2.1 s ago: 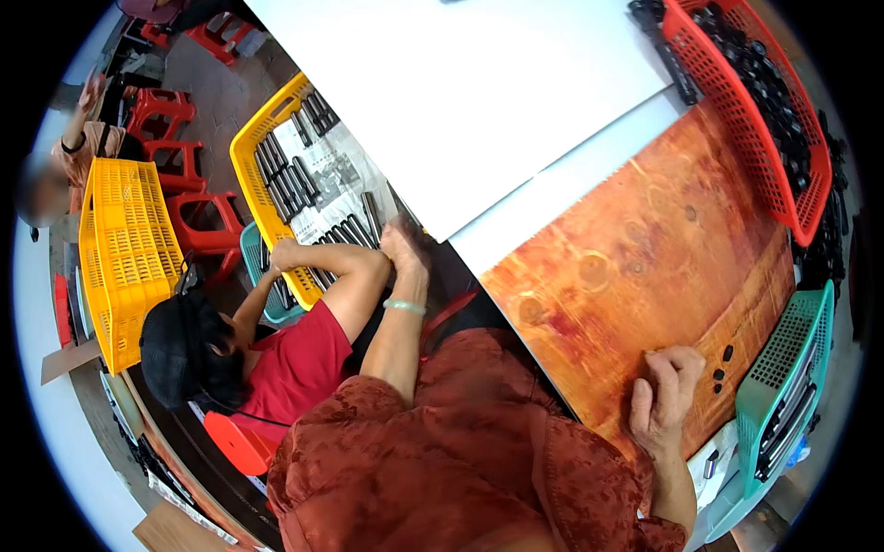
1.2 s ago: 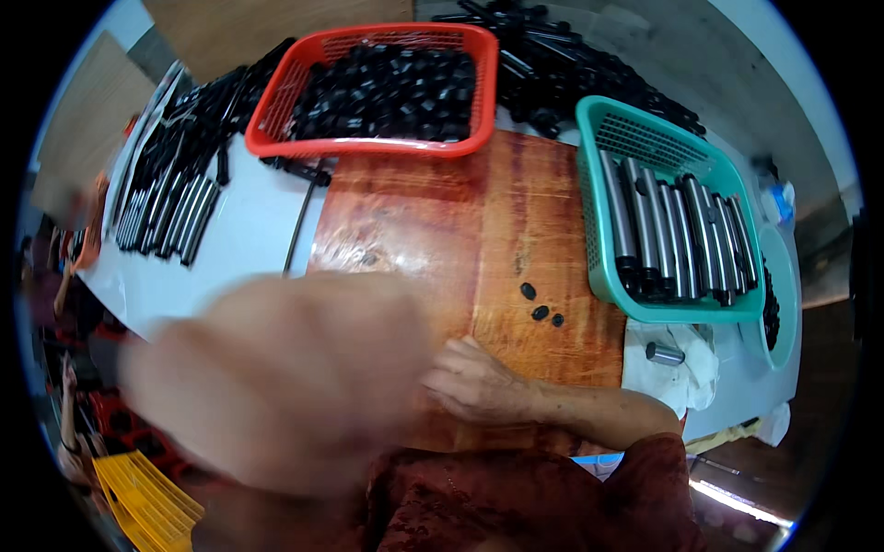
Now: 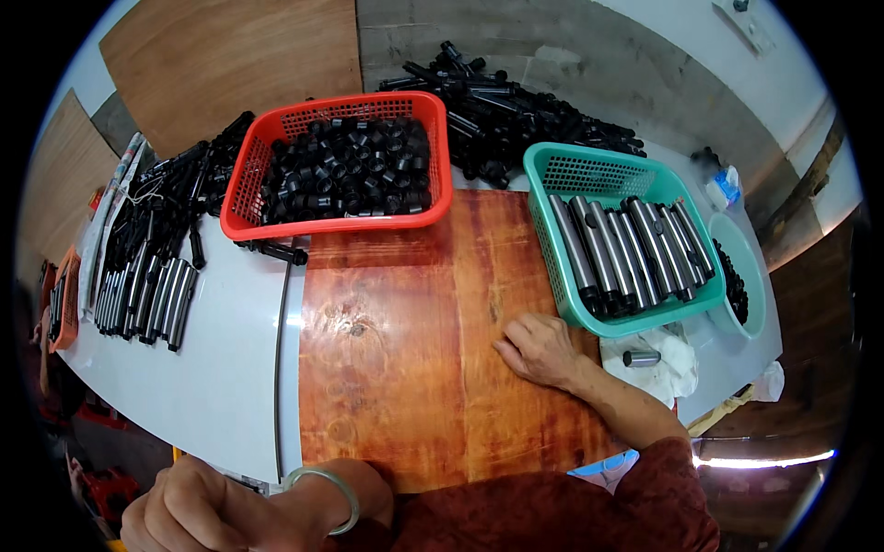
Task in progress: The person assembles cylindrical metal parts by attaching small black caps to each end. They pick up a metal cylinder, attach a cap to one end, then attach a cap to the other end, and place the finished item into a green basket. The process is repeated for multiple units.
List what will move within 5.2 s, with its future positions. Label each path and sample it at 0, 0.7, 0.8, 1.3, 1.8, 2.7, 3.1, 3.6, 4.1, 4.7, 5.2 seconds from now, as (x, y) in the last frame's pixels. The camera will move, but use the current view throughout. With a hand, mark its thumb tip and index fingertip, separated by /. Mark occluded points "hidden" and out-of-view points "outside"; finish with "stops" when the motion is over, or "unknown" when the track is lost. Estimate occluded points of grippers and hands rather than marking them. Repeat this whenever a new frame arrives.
short silver metal cylinder: (641, 359) (641, 359) (641, 359) (641, 359) (641, 359) (636, 355) (628, 354) (638, 361) (683, 356) (717, 271) hidden
pale green bowl of black caps: (735, 279) (735, 279) (735, 279) (735, 279) (735, 279) (735, 279) (735, 279) (735, 279) (735, 279) (735, 279) (726, 260)
right hand: (500, 347)/(512, 341) (488, 346)/(510, 346) (490, 349)/(514, 349) (542, 369)/(558, 362) (509, 379)/(535, 378) (642, 372)/(632, 356) (632, 363)/(623, 344) (636, 363)/(638, 354) (662, 357)/(676, 343) (711, 276)/(716, 263) (714, 280)/(716, 273)

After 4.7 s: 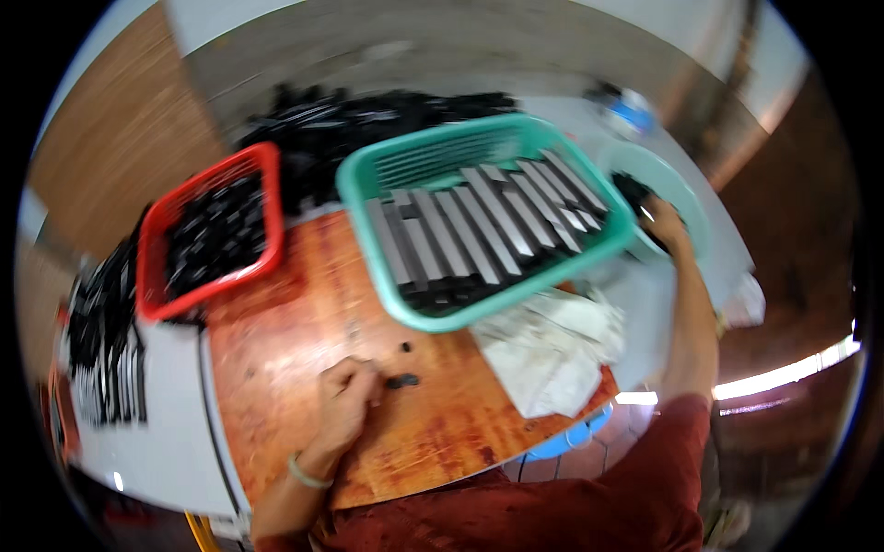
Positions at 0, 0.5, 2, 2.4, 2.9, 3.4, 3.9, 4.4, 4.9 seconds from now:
short silver metal cylinder: (646, 213) hidden hidden (388, 122) (213, 223) (208, 243) stops
pale green bowl of black caps: (656, 201) (653, 197) (654, 108) (362, 83) (205, 183) (201, 198) stops
left hand: (370, 364)/(373, 387) (381, 360)/(386, 382) (389, 360)/(393, 381) (397, 356)/(401, 375) (405, 358)/(408, 380) (404, 358)/(406, 377) (206, 293)/(208, 298) (213, 273)/(212, 274) (145, 370)/(140, 364)
right hand: (642, 219)/(645, 204) (651, 222)/(652, 214) (695, 159)/(685, 165) (465, 107)/(463, 99) (249, 189)/(254, 192) (241, 211)/(245, 214) (259, 221)/(272, 216) (270, 258)/(279, 231) (355, 451)/(335, 444)

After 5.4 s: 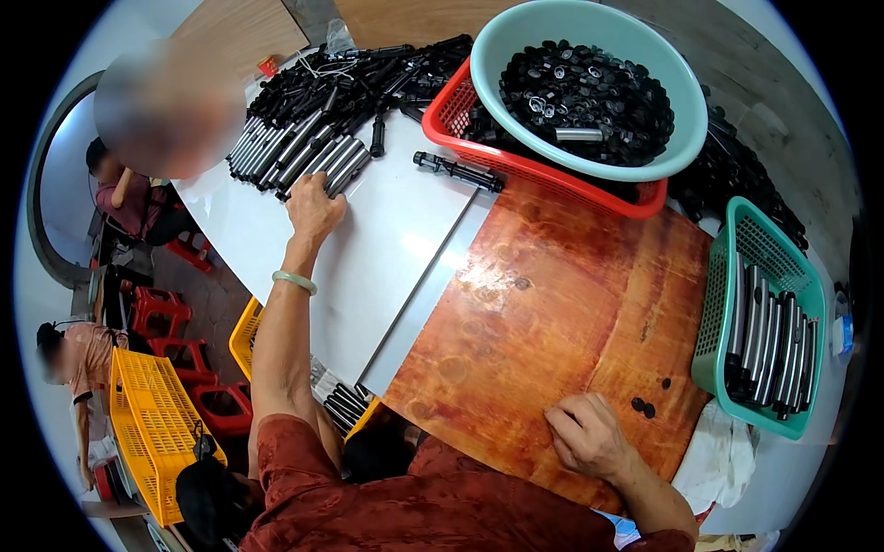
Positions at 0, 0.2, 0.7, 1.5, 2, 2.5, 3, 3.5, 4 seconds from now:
pair of silver tubes with black ends: (344, 167) (346, 166) (352, 177) (703, 331) (786, 349) (821, 311) (825, 282) (804, 250) (775, 258)
left hand: (334, 197)/(322, 178) (333, 192)/(324, 175) (339, 202)/(331, 196) (666, 354)/(668, 318) (770, 332)/(757, 334) (804, 294)/(804, 287) (773, 263)/(765, 238) (736, 334)/(728, 291) (723, 300)/(721, 289)
right hand: (560, 426)/(553, 415) (561, 425)/(555, 414) (563, 426)/(554, 413) (633, 393)/(674, 326) (774, 381)/(798, 352) (779, 331)/(795, 292) (806, 311)/(815, 277) (797, 285)/(803, 256) (787, 275)/(783, 244)

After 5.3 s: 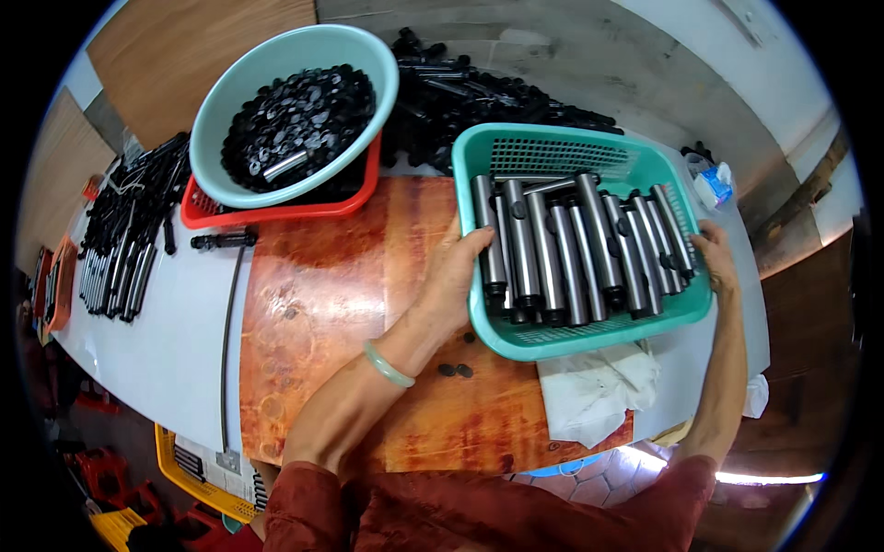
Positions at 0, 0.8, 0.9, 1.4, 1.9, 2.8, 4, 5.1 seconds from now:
green basket of metal tubes: (581, 241) (365, 389) (327, 407) (238, 408) (204, 395) (234, 361) (243, 360) (223, 362)
pair of silver tubes with black ends: (536, 184) (323, 322) (282, 338) (211, 337) (188, 320) (208, 296) (208, 294) hidden
bunch of silver tubes with black ends: hidden hidden hidden hidden (109, 294) (118, 267) (111, 261) (197, 293)
left hand: (487, 231)/(499, 215) (210, 398)/(240, 375) (185, 398)/(217, 376) (152, 396)/(168, 366) (131, 352)/(149, 338) (133, 297)/(116, 273) (116, 285)/(110, 274) (168, 296)/(186, 277)
right hand: (694, 236)/(691, 234) (613, 376)/(613, 323) (566, 387)/(567, 329) (405, 393)/(412, 339) (334, 429)/(345, 363) (339, 375)/(343, 327) (341, 375)/(354, 324) (320, 375)/(324, 340)

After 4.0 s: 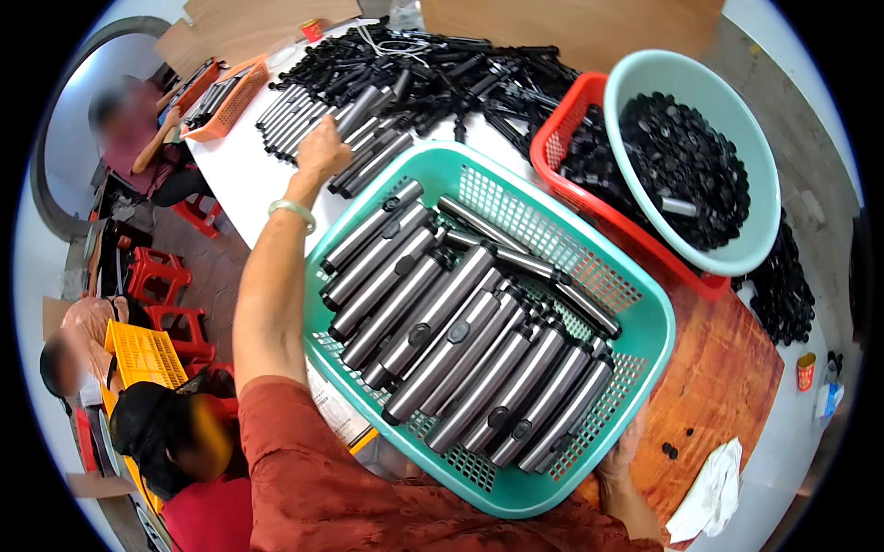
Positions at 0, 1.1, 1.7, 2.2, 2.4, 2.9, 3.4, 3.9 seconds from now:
green basket of metal tubes: (488, 327) (508, 341) (494, 332) (493, 326) (493, 328) stops
bunch of silver tubes with black ends: (354, 115) (505, 242) (505, 242) (500, 238) (500, 238) (501, 237) (509, 239) hidden
bunch of silver tubes with black ends: (363, 148) hidden hidden (376, 140) (377, 142) (377, 152) (386, 110) (501, 219)
left hand: (340, 142)/(336, 125) (445, 211)/(478, 205) (427, 164)/(432, 132) (365, 173)/(364, 155) (362, 170)/(360, 159) (365, 166)/(364, 158) (368, 147)/(370, 122) (453, 202)/(487, 185)
right hand: (631, 425)/(631, 371) (627, 422)/(613, 376) (628, 419)/(621, 372) (632, 419)/(629, 367) (632, 421)/(632, 363) (632, 423)/(628, 368) stops

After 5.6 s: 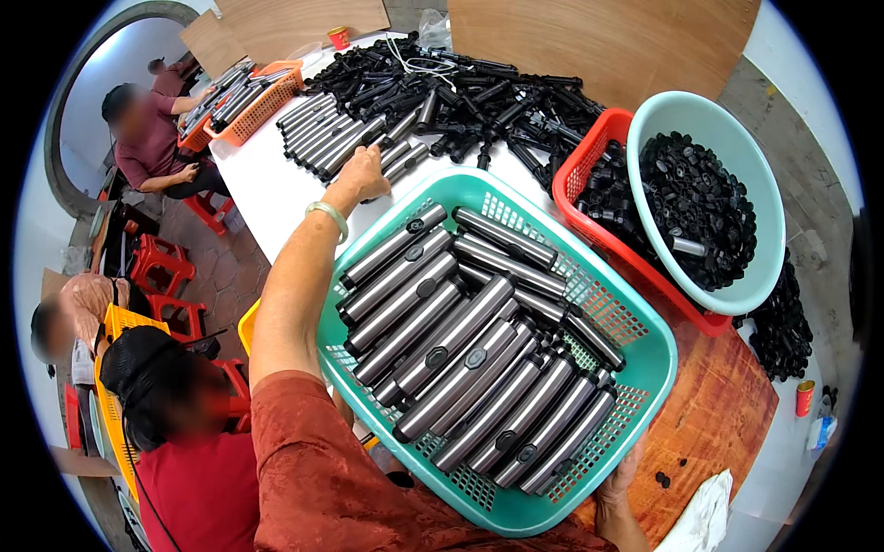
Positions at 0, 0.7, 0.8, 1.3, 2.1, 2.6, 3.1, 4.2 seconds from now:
green basket of metal tubes: (495, 351) (495, 351) (494, 352) (506, 371) (507, 366) (502, 360) (494, 355) (491, 349)
bunch of silver tubes with black ends: (507, 250) (507, 251) (509, 253) (528, 287) hidden hidden hidden hidden
bunch of silver tubes with black ends: (398, 161) (399, 166) (396, 156) (570, 258) (515, 244) (510, 260) (497, 247) (503, 241)
silver tube with black end: hidden hidden hidden (366, 162) (366, 162) (366, 162) (366, 162) (364, 140)
left hand: (383, 183)/(375, 161) (378, 186)/(369, 175) (378, 182)/(369, 171) (507, 260)/(537, 216) (462, 213)/(505, 203) (450, 249)/(500, 226) (412, 206)/(453, 198) (377, 155)/(388, 143)
right hand: (631, 453)/(635, 401) (631, 453)/(634, 402) (631, 452)/(634, 401) (629, 451)/(625, 397) (627, 451)/(617, 403) (626, 449)/(621, 395) (630, 450)/(630, 395) (638, 435)/(635, 396)

